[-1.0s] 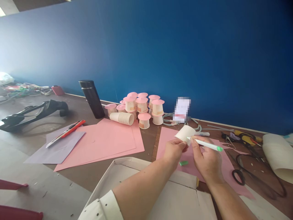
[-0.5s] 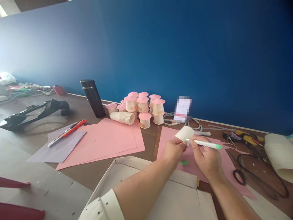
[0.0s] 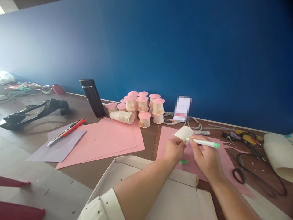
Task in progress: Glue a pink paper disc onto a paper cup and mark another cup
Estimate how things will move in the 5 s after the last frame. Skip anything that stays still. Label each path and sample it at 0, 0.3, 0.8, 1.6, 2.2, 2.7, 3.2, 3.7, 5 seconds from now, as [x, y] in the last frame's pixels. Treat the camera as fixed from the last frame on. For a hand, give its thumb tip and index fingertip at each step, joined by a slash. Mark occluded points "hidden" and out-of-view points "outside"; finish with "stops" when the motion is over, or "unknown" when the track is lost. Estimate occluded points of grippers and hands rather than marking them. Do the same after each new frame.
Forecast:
white marker with green end: [203, 142] [202, 142] [202, 143] [212, 144] [210, 144] [208, 144] [218, 147] [210, 144] [215, 146]
left hand: [188, 143]/[185, 148] [189, 143]/[185, 148] [187, 142]/[185, 148] [191, 138]/[188, 142] [191, 139]/[190, 142] [190, 138]/[188, 142] [186, 138]/[185, 139] [191, 138]/[188, 141] [186, 137]/[185, 139]
right hand: [192, 140]/[191, 138] [192, 141]/[190, 139] [192, 141]/[191, 139] [198, 140]/[196, 138] [196, 140]/[195, 137] [195, 140]/[195, 137] [201, 139]/[200, 136] [196, 140]/[196, 137] [200, 139]/[199, 135]

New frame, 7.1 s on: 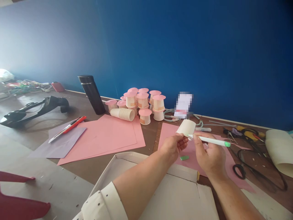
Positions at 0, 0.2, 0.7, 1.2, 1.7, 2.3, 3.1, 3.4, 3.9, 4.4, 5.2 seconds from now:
white marker with green end: [211, 141] [209, 140] [206, 140] [205, 139] [207, 139] [207, 138] [216, 139] [212, 138] [211, 138] [211, 138] [216, 139]
left hand: [182, 134]/[184, 135] [182, 134]/[184, 134] [181, 134]/[184, 135] [183, 134]/[184, 135] [188, 134]/[187, 138] [189, 136]/[189, 141] [188, 135]/[188, 139] [190, 135]/[188, 139] [188, 135]/[188, 139] [187, 135]/[187, 138] [184, 134]/[185, 135]
right hand: [195, 137]/[195, 135] [195, 137]/[194, 134] [194, 137]/[193, 135] [193, 137]/[192, 136] [194, 137]/[193, 135] [195, 136]/[193, 135] [201, 135]/[200, 133] [198, 135]/[197, 134] [197, 135]/[197, 134] [198, 136]/[197, 134] [201, 135]/[200, 132]

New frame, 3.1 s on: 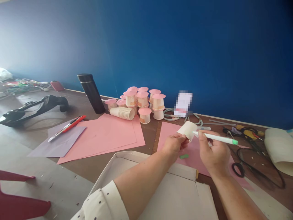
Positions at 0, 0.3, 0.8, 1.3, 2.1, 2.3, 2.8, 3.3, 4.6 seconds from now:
white marker with green end: [216, 137] [211, 137] [211, 136] [211, 136] [216, 138] [215, 138] [211, 137] stops
left hand: [188, 134]/[187, 138] [189, 134]/[188, 138] [188, 134]/[187, 137] [186, 134]/[187, 136] [184, 133]/[185, 134] [184, 134]/[185, 134] [184, 134]/[185, 135] [184, 134]/[185, 135] [181, 133]/[183, 134]

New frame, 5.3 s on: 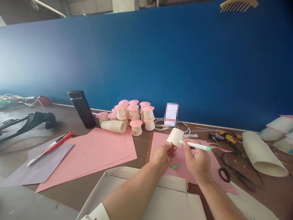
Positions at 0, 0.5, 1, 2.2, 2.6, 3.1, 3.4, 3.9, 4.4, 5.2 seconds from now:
white marker with green end: [196, 145] [197, 144] [197, 147] [195, 148] [194, 148] [201, 149] [198, 147] [195, 147] stops

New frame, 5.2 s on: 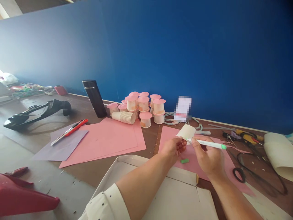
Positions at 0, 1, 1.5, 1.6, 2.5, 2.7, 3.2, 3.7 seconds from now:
left hand: [181, 137]/[184, 138] [183, 137]/[183, 138] [183, 138]/[185, 138] [183, 137]/[184, 139] [186, 138]/[185, 140] stops
right hand: [193, 139]/[193, 139] [199, 137]/[198, 135] [194, 139]/[194, 136] stops

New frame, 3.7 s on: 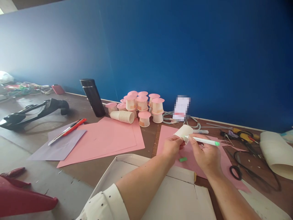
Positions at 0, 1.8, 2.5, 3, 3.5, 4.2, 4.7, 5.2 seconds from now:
white marker with green end: [203, 141] [203, 141] [208, 139] [206, 139] [205, 139] [211, 139] [207, 138] [204, 139]
right hand: [192, 137]/[191, 136] [192, 137]/[191, 136] [195, 136]/[195, 135] [193, 137]/[193, 135] [193, 137]/[193, 135] [196, 136]/[197, 135] [193, 136]/[194, 136] [191, 137]/[191, 138]

